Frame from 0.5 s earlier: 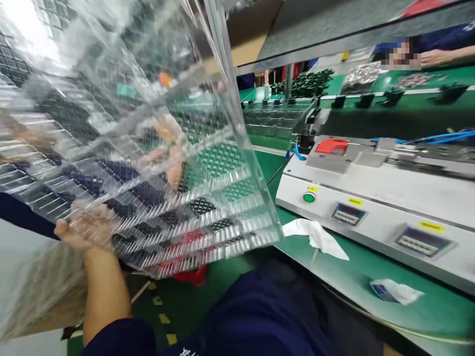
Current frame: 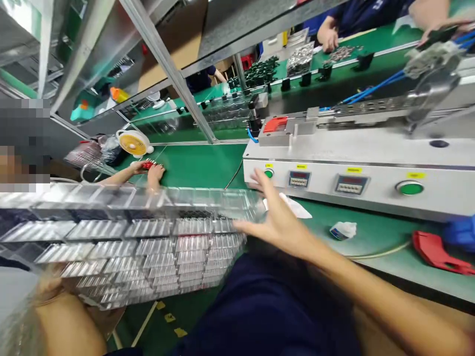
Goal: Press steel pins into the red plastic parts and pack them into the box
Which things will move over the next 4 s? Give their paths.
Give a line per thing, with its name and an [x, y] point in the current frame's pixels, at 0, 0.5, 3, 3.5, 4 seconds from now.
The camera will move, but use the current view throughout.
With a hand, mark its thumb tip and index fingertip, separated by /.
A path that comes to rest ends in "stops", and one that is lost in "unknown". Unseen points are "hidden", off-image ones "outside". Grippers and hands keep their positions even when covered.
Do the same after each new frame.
clear plastic compartment tray: [134, 242] [139, 258] hidden hidden hidden
red plastic part: hidden hidden hidden [402, 276] [277, 230]
left hand: [73, 268]/[61, 259] [114, 239]/[112, 232] unknown
right hand: [241, 219]/[249, 175] [224, 225]/[213, 226] outside [463, 296]/[431, 281] [372, 245]/[371, 236]

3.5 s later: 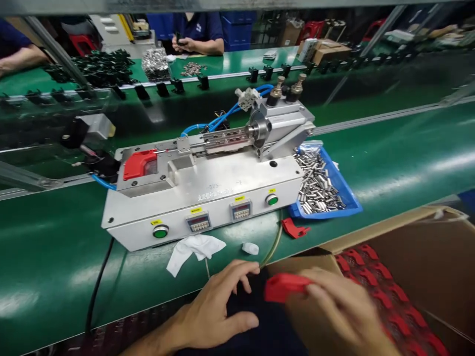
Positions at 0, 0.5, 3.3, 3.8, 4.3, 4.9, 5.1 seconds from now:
red plastic part: [284, 287] [192, 279] hidden hidden [193, 271] [193, 263] [185, 272]
steel pin: hidden hidden hidden hidden [321, 190] [237, 175] [163, 143]
left hand: [254, 318]/[258, 278] [195, 275]/[196, 266] unknown
right hand: [310, 287]/[295, 278] [262, 254]/[259, 243] [289, 267]/[281, 251] [297, 196]/[301, 196] [314, 188]/[308, 187] [235, 176]/[231, 171] [172, 140]/[168, 145]

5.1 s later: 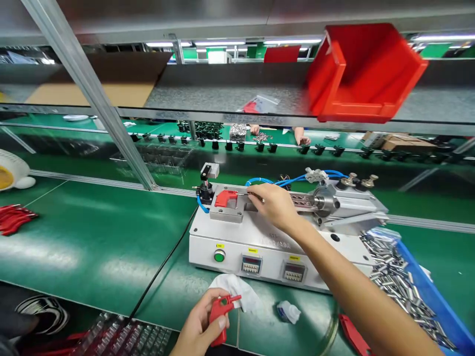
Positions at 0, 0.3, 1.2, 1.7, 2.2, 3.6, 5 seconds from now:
red plastic part: [224, 198] [224, 198] [271, 231] [271, 234] [271, 234] [228, 284] [223, 283]
red plastic part: [220, 316] [193, 296] [233, 196] [221, 200] stops
left hand: [225, 311]/[228, 296] [198, 287]/[202, 279] [228, 192]/[231, 193] [221, 217]/[227, 213] [219, 257]/[223, 254] [240, 318]/[237, 254] [229, 302]/[239, 265]
right hand: [253, 195]/[246, 196] [245, 192]/[237, 193] [281, 225]/[276, 227] [327, 253]/[319, 249] [332, 271]/[328, 272] [239, 275]/[238, 259] [250, 268]/[244, 268]

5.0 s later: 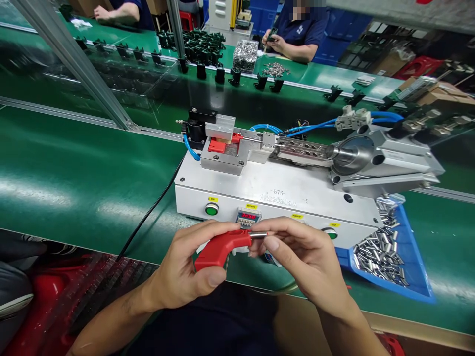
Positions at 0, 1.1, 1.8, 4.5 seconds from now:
red plastic part: [221, 248] [234, 254] [231, 253] hidden
left hand: [230, 280]/[242, 227] [250, 272]/[250, 221] [250, 287]/[247, 221] unknown
right hand: [262, 235]/[250, 231] [259, 229]/[256, 228] [257, 229]/[254, 230] [296, 340]/[286, 321]

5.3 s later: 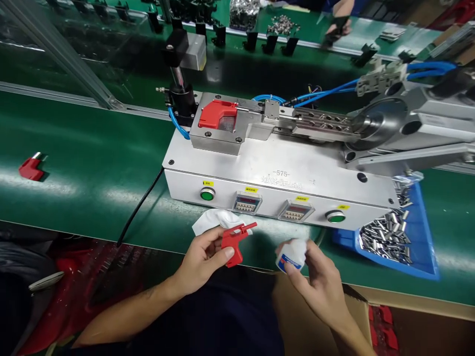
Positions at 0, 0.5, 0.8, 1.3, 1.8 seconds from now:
red plastic part: [233, 244] [238, 247] [239, 247] [230, 238] [195, 221]
small white glue bottle: [292, 255] [295, 264] [292, 264] [282, 240] [281, 243]
left hand: [236, 247]/[241, 234] [240, 252]/[246, 239] [240, 251]/[245, 239] [233, 243]/[237, 232] [196, 216]/[204, 210]
right hand: [285, 253]/[284, 249] [285, 257]/[284, 261] [283, 257]/[282, 261] [276, 245]/[271, 235] unknown

